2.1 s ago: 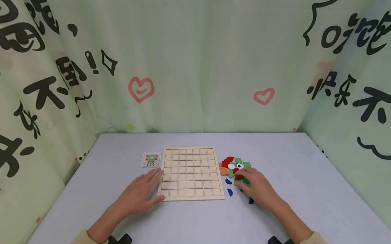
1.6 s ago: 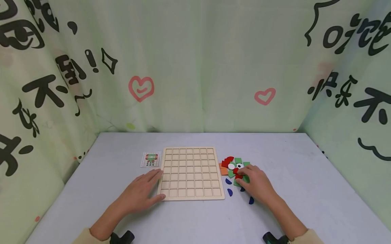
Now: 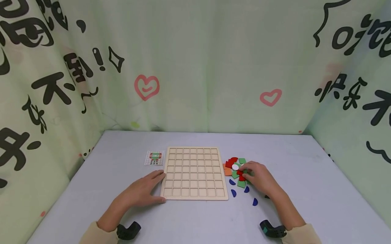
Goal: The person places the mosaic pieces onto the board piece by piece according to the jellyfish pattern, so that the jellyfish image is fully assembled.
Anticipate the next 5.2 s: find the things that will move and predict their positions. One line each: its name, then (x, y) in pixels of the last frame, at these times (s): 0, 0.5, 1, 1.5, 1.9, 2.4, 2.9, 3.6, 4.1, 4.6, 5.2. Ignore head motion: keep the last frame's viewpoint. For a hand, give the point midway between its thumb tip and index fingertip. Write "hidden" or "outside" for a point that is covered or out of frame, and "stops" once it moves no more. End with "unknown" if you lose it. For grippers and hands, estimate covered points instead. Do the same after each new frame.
red quarter-circle tile: (239, 173) (237, 173) (236, 172) (233, 171) (232, 166) (227, 165) (222, 163) (214, 161) (207, 159) (201, 159) (193, 162)
right hand: (245, 172) (243, 172) (242, 170) (239, 170) (238, 166) (233, 165) (227, 163) (220, 161) (213, 158) (207, 158) (200, 160)

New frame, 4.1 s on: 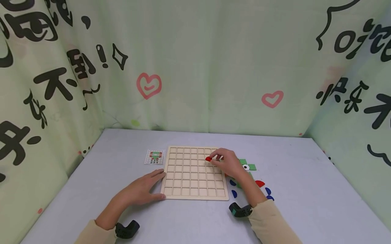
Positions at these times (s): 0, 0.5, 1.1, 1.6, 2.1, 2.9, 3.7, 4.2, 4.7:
red quarter-circle tile: (208, 159) (202, 159) (193, 161) (190, 161) (187, 160) (182, 159) (179, 156) stops
right hand: (214, 159) (208, 159) (200, 160) (197, 160) (194, 159) (190, 158) (187, 155) (190, 155) (201, 157)

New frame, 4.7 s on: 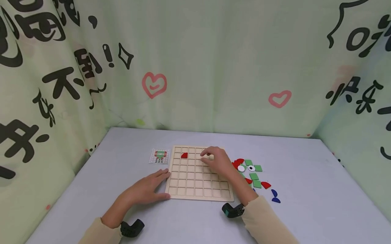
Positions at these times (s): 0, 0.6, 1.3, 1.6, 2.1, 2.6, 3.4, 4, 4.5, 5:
green square tile: (241, 177) (241, 177) (241, 177) (241, 177) (240, 177) (240, 177) (241, 172) (233, 168) (227, 166) (222, 165)
right hand: (206, 157) (229, 162) (242, 168) (244, 171) (244, 174) (244, 176) (246, 172) (238, 168) (232, 166) (228, 165)

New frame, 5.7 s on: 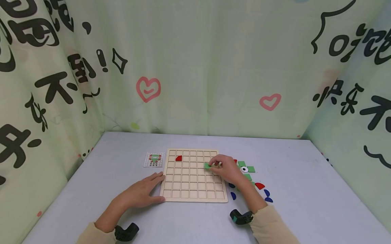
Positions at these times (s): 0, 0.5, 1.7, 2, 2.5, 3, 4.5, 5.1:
green square tile: (208, 166) (202, 166) (193, 164) (192, 163) (189, 162) (186, 160) stops
right hand: (214, 167) (208, 166) (199, 163) (198, 163) (196, 162) (194, 160) (222, 165) (238, 168)

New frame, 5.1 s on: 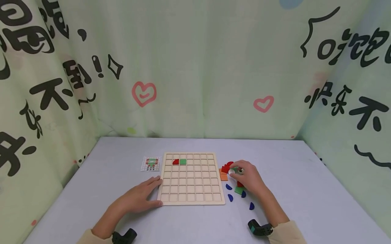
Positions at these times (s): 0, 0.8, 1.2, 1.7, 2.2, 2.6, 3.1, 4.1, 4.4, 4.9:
green square tile: (236, 170) (234, 168) (234, 169) (233, 170) (232, 170) (227, 170) (214, 166) (202, 166) (199, 166) (197, 165)
right hand: (234, 170) (238, 172) (237, 173) (238, 172) (237, 171) (233, 170) (221, 166) (208, 166) (206, 165) (203, 165)

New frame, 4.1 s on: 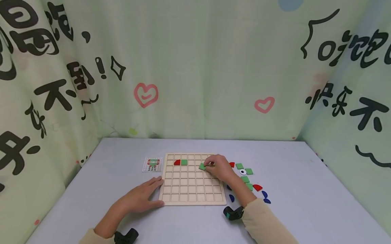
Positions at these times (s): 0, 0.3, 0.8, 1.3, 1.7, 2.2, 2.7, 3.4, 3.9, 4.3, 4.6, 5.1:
green square tile: (203, 167) (200, 166) (198, 166) (194, 164) (191, 163) stops
right hand: (209, 166) (207, 166) (204, 166) (200, 164) (198, 162) (199, 162) (214, 165) (236, 164) (241, 166) stops

